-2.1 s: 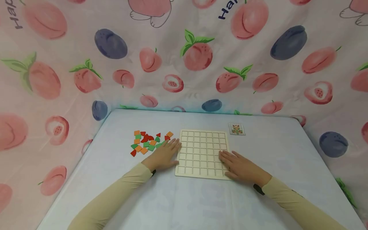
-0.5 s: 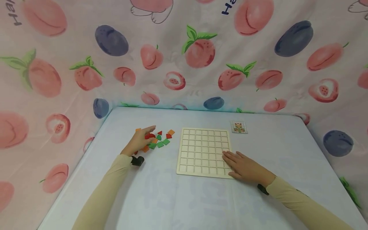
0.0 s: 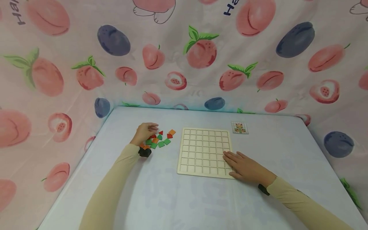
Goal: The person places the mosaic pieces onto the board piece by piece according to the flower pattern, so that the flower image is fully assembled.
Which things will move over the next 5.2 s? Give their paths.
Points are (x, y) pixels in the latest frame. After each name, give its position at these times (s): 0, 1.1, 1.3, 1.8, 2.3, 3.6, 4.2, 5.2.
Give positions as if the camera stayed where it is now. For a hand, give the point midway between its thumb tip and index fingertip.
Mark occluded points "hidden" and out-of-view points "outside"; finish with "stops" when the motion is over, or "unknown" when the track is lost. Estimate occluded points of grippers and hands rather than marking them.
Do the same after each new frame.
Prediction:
left hand: (159, 129) (164, 133) (165, 133) (164, 132) (164, 131) (165, 133) stops

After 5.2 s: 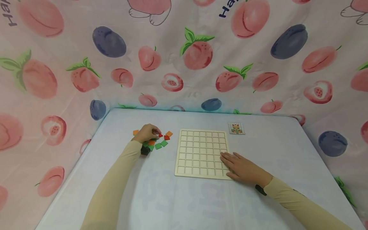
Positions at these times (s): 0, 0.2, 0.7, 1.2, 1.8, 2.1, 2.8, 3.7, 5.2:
red triangle mosaic piece: (160, 135) (160, 135) (164, 134) (177, 131) (194, 133) (198, 134) (202, 137) stops
left hand: (161, 136) (161, 136) (165, 135) (178, 133) (195, 134) (200, 136) (203, 138) (202, 138) (198, 134)

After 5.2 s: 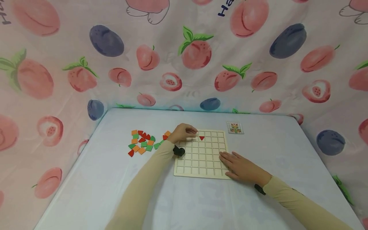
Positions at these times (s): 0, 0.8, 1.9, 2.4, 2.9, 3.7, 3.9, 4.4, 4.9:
left hand: (197, 134) (170, 122) (164, 135) (166, 137) (167, 137) (171, 140) (171, 140) (171, 140) (173, 138)

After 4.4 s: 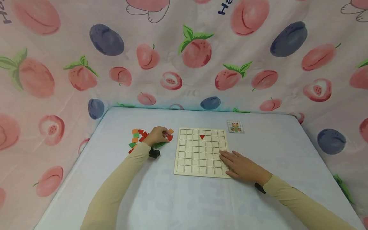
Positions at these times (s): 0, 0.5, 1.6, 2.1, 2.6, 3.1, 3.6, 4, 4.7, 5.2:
red quarter-circle mosaic piece: (170, 137) (172, 135) (192, 134) (193, 136) stops
left hand: (171, 139) (173, 137) (193, 135) (195, 137) (194, 138) (195, 138) (195, 137) (195, 137) (187, 133) (163, 129)

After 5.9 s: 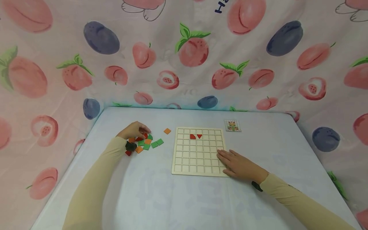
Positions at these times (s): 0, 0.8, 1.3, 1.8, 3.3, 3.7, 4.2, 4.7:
red quarter-circle mosaic piece: (145, 135) (145, 135) (146, 135) (147, 133) (151, 135) (149, 135) (149, 134) (160, 129)
left hand: (149, 135) (147, 134) (147, 134) (145, 133) (153, 136) (151, 136) (152, 134) (162, 130)

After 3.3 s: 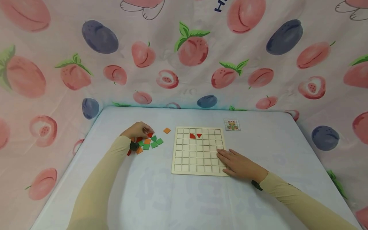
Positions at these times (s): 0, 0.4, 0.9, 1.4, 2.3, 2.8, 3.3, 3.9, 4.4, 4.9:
red quarter-circle mosaic piece: (150, 135) (149, 135) (149, 133) (159, 129) (189, 130) (197, 132) (202, 134) (206, 135) stops
left hand: (152, 136) (151, 135) (151, 134) (161, 130) (190, 130) (198, 132) (204, 134) stops

